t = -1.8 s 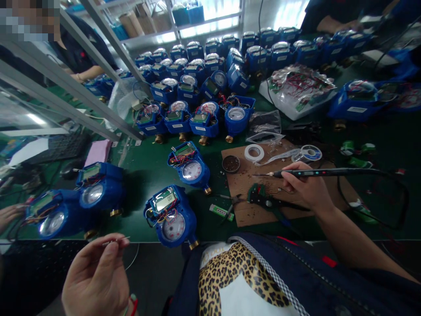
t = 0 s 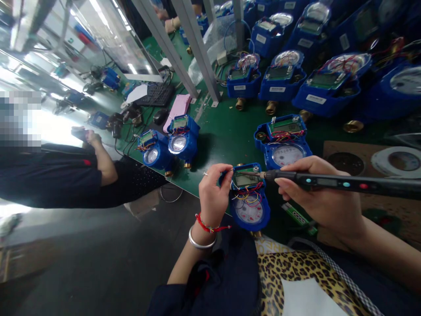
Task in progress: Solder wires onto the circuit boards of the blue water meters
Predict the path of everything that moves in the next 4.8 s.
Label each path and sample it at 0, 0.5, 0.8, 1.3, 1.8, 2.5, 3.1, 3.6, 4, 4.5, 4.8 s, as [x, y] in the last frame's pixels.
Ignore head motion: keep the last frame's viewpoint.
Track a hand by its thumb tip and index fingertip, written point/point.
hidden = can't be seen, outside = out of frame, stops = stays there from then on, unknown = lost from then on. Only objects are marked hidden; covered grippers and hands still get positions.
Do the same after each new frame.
black soldering iron: [329, 182] [328, 184] [324, 184] [322, 184] [319, 186] [312, 184] [313, 184] [359, 186] outside outside outside
left hand: [231, 174]/[232, 170] [231, 175]/[232, 171] [232, 175]/[233, 171] [231, 175]/[233, 172] [232, 175]/[233, 172] [232, 175]/[235, 173] [232, 175]/[236, 172] [233, 175]/[236, 172] [236, 177]/[235, 171] [246, 178]/[239, 170] [246, 178]/[239, 170]
right hand: [277, 181]/[285, 175] [273, 183]/[281, 176] [272, 184]/[279, 177] [271, 184]/[278, 179] [268, 183]/[275, 177] [259, 180]/[270, 178] [260, 180]/[271, 176] [299, 182]/[309, 173] unknown

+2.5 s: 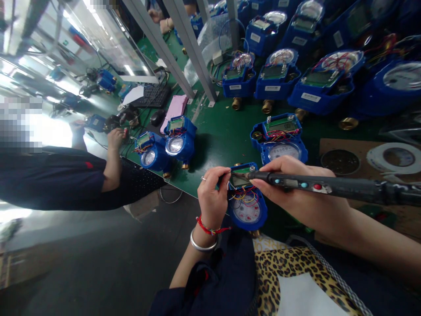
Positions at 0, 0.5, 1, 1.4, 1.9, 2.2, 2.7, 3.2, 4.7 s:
black soldering iron: [304, 183] [305, 183] [348, 185] outside outside outside outside outside [323, 182]
left hand: [228, 176]/[231, 173] [228, 176]/[232, 173] [229, 176]/[232, 172] [232, 177]/[231, 171] [242, 178]/[235, 170] [242, 178]/[235, 170] [241, 178]/[234, 170] [238, 178]/[234, 171] [231, 176]/[234, 172]
right hand: [254, 180]/[264, 178] [254, 180]/[265, 176] [291, 181]/[302, 172] unknown

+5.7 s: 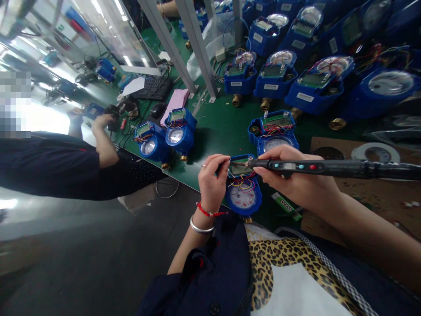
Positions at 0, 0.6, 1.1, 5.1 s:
black soldering iron: [303, 166] [303, 166] [323, 165] outside
blue water meter with exposed circuit board: [243, 186] [243, 186] [243, 186] [236, 182]
left hand: [228, 163]/[231, 159] [229, 162]/[232, 159] [229, 163]/[232, 160] [224, 193]/[216, 161]
right hand: [257, 171]/[261, 162] [258, 171]/[262, 163] [269, 164]/[275, 157] outside

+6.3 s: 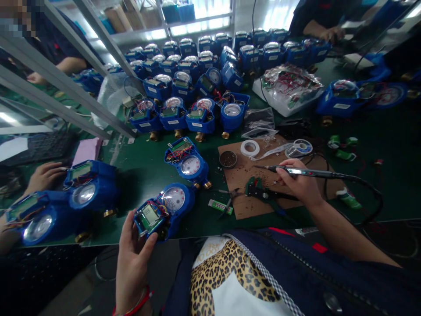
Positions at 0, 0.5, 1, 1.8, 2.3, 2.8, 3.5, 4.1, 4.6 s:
black soldering iron: [299, 172] [297, 173] [266, 187] [165, 234] [162, 243] [158, 241] [159, 225] [152, 220] [151, 223]
blue water meter with exposed circuit board: [164, 209] [165, 210] [156, 216] [148, 224] [146, 226] [145, 227] [142, 227] stops
left hand: [156, 228]/[133, 212] [147, 232]/[127, 216] [136, 242]/[134, 232] [128, 247]/[133, 243] stops

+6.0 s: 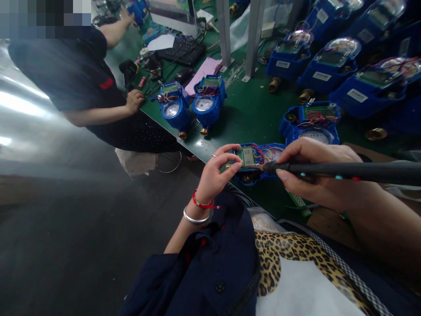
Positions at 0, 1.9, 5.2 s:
black soldering iron: [329, 170] [331, 214] hidden
blue water meter with exposed circuit board: [261, 160] [267, 161] [273, 168]
left hand: [241, 165]/[242, 165] [242, 166]/[243, 166] [254, 183]/[237, 151]
right hand: [283, 171]/[282, 165] [290, 197]/[294, 193] unknown

